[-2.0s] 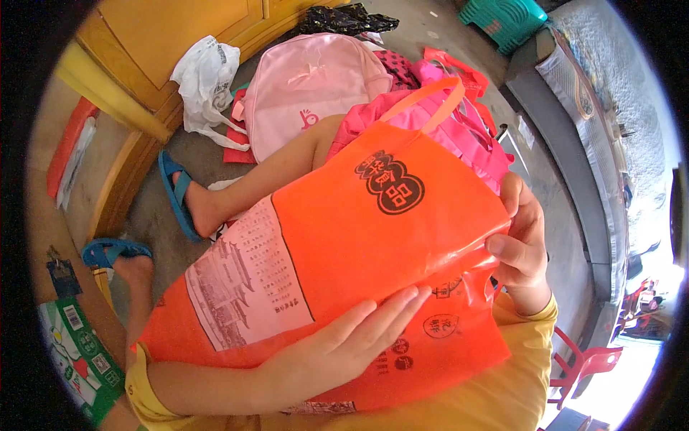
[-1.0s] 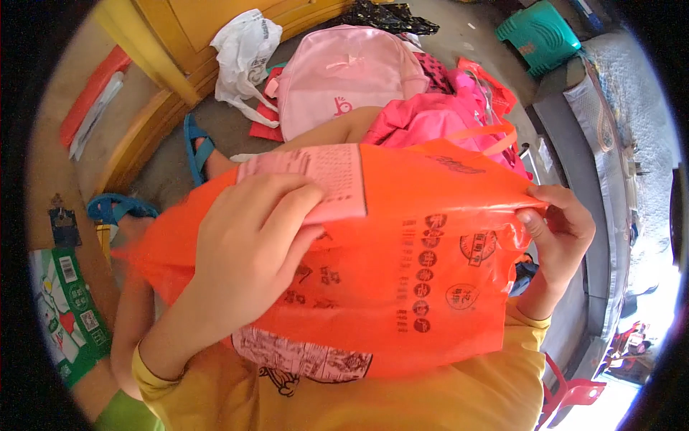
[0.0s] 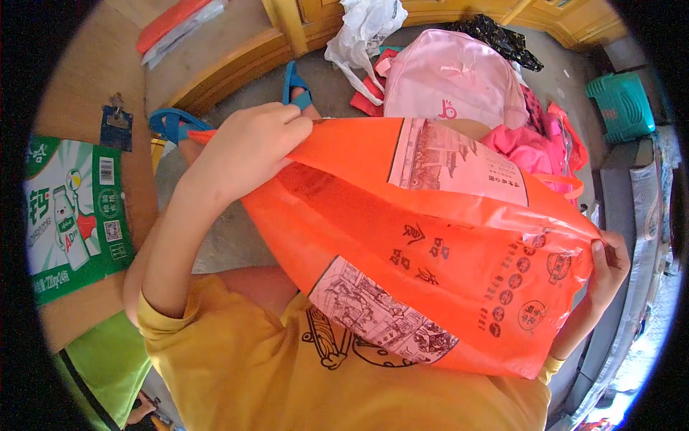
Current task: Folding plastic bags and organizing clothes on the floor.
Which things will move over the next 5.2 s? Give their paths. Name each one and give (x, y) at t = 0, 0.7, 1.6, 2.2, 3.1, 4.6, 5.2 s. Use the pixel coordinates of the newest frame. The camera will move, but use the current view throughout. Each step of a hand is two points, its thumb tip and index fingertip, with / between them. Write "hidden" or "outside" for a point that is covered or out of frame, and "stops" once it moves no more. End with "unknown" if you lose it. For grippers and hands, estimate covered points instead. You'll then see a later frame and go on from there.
orange printed shopping bag: (415, 237) (418, 236) (411, 239) (411, 240) (416, 213) (452, 236) (456, 253)
left hand: (285, 155)/(293, 134) (361, 212)/(371, 171) (367, 237)/(356, 249) (373, 234)/(382, 164) (355, 167)/(347, 109) (302, 156)/(303, 178) (408, 189)/(436, 158)
right hand: (595, 243)/(598, 237) (595, 251)/(601, 242) (589, 260)/(593, 256) (588, 257)/(593, 253) (598, 253)/(604, 254) (561, 218)/(569, 174) (515, 206)/(513, 168)

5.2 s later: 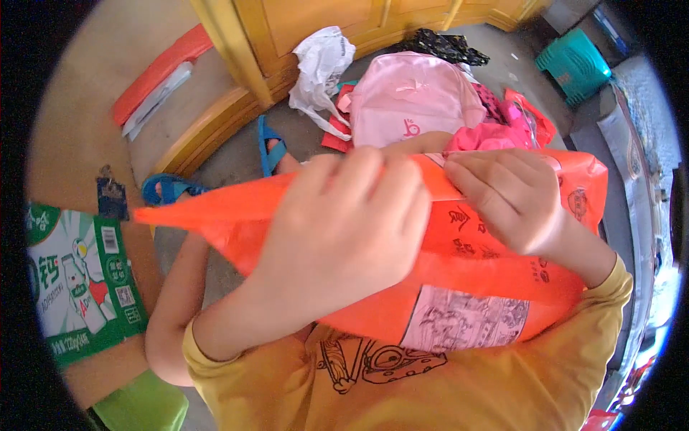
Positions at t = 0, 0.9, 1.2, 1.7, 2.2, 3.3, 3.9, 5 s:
orange printed shopping bag: (436, 253) (448, 256) (484, 234) (462, 238) (442, 209) (394, 194) (398, 178) (318, 181)
left hand: (381, 211)/(395, 178) (209, 273)/(217, 223) (177, 239)/(182, 207) (148, 223)/(146, 203) (211, 243)/(230, 193) (421, 274)/(416, 253) (443, 255)/(433, 225) (387, 241)/(371, 228)
right hand: (481, 197)/(467, 166) (503, 206)/(501, 181) (539, 186)/(539, 168) (562, 196)/(565, 177) (548, 180)/(553, 167) (530, 135)/(538, 131) (529, 162)/(545, 152) (544, 239)/(536, 215)

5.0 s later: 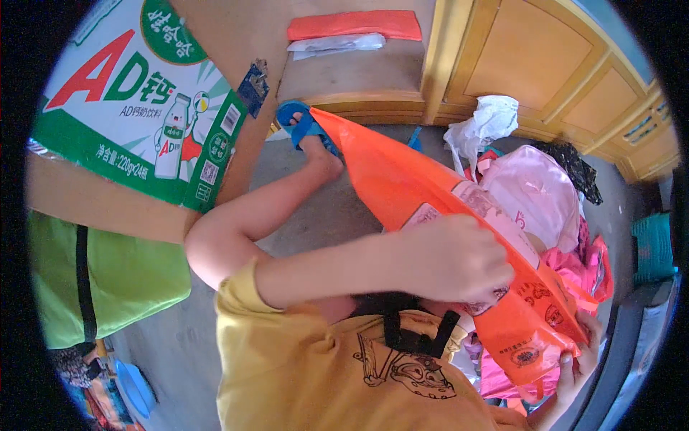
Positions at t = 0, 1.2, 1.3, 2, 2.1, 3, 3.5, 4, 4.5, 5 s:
orange printed shopping bag: (458, 213) (458, 212) (458, 213) (426, 235) (449, 227) (493, 232) (474, 249) (476, 258) (486, 249) (491, 257)
left hand: (482, 288)/(481, 272) (342, 158)/(317, 138) (339, 154)/(313, 135) (320, 222)/(285, 192) (314, 198)/(286, 170) (501, 170)/(509, 143) (499, 227)/(507, 207) (424, 195)/(429, 175) (419, 311)/(448, 288) (423, 318)/(451, 299)
right hand: (566, 355)/(568, 338) (620, 310)/(612, 309) (619, 307)/(611, 305) (618, 299)/(614, 289) (621, 295)/(615, 293) (588, 240)/(590, 241) (518, 235)/(537, 224) (553, 268)/(575, 266) (495, 362)/(507, 355) (496, 365)/(511, 352)

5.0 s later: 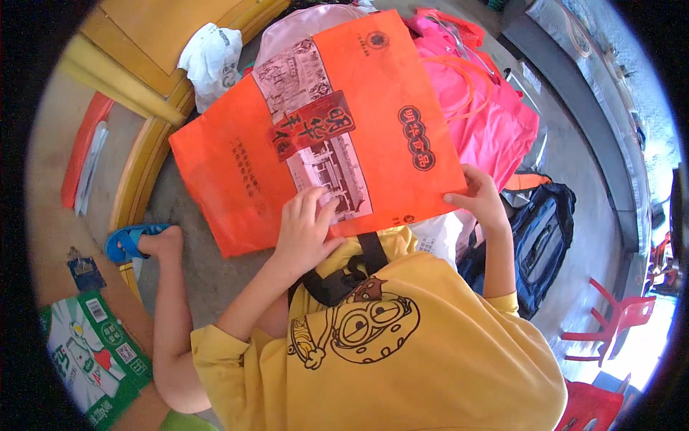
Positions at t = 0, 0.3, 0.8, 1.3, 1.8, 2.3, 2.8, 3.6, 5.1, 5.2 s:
orange printed shopping bag: (318, 135) (318, 106) (282, 82) (280, 81) (287, 83) (292, 85) (289, 73) (283, 79) (304, 4) (300, 4)
left hand: (339, 239)/(334, 202) (342, 210)/(319, 169) (223, 185)/(219, 169) (193, 191)/(184, 180) (404, 96)/(376, 44) (414, 103)/(379, 52) (283, 123)/(276, 103) (226, 176)/(217, 161) (264, 51)/(258, 50) (257, 46)/(248, 52)
right hand: (445, 194)/(445, 169) (475, 145)/(485, 118) (510, 39)/(517, 12) (517, 41)/(516, 24) (478, 35)/(494, 17) (482, 22)/(489, 13) (541, 30)/(541, 27) (570, 25)/(560, 16) unknown

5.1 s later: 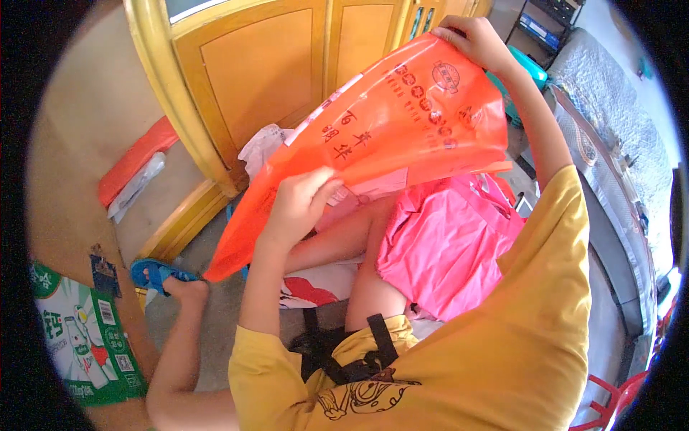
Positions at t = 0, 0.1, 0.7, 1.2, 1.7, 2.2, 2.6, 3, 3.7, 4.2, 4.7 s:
orange printed shopping bag: (371, 145) (368, 144) (357, 143) (348, 151) (362, 178) (359, 192) (339, 201) (342, 205) (352, 223) stops
left hand: (336, 180)/(331, 176) (333, 175)/(324, 176) (303, 154)/(288, 168) (358, 187)/(338, 138) (315, 188)/(297, 154) (275, 223)/(272, 208) (265, 260)/(258, 255) (307, 262)/(303, 245) (368, 281)/(365, 265) (364, 269)/(363, 255) (349, 281)/(349, 269)
right hand: (439, 33)/(443, 33) (433, 33)/(437, 33) (484, 76)/(475, 56) (485, 129)/(491, 100) (541, 172)/(549, 158) (554, 175)/(556, 165) (542, 165)/(546, 162) (535, 172)/(535, 168) (529, 195)/(529, 190) (522, 198)/(519, 187) (433, 248)/(422, 233)

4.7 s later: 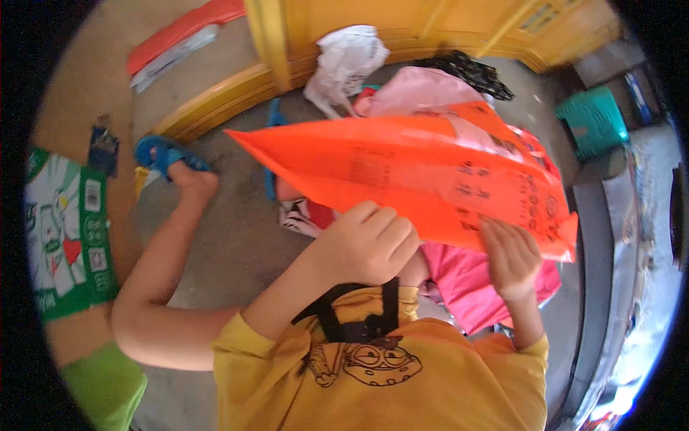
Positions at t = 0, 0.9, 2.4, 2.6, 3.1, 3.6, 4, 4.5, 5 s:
orange printed shopping bag: (425, 178) (426, 176) (445, 188) (421, 170) (426, 180) (417, 185) (441, 173) (446, 205) (465, 204)
left hand: (399, 240)/(407, 229) (238, 228)/(241, 208) (380, 191)/(384, 183) (361, 203)/(361, 204) (363, 244)/(367, 236) (350, 250)/(369, 233) (297, 226)/(301, 205) (435, 174)/(429, 138) (420, 198)/(423, 166)
right hand: (493, 244)/(492, 223) (504, 258)/(504, 242) (433, 264)/(430, 247) (488, 218)/(495, 212) (500, 236)/(501, 217) (453, 268)/(468, 243) (514, 238)/(517, 219) (527, 257)/(529, 240) (454, 178)/(470, 154)

